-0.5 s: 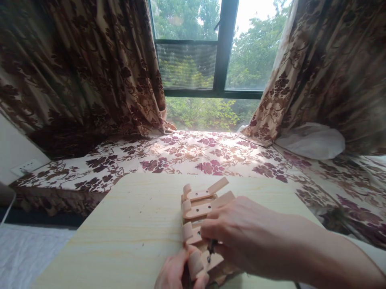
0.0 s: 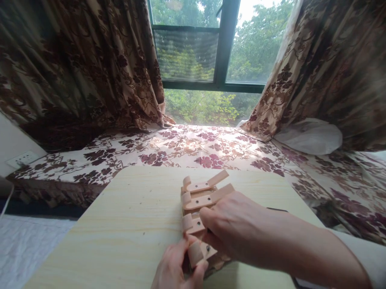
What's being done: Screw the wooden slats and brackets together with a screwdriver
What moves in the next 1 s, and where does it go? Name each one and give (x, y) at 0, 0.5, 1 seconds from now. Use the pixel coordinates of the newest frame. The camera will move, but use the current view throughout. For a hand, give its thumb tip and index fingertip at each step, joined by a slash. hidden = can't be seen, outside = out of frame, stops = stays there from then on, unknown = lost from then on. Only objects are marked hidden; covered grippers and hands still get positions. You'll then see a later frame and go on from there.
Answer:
right hand: (212, 231)/(219, 237) (210, 231)/(216, 232) (220, 234)/(225, 241)

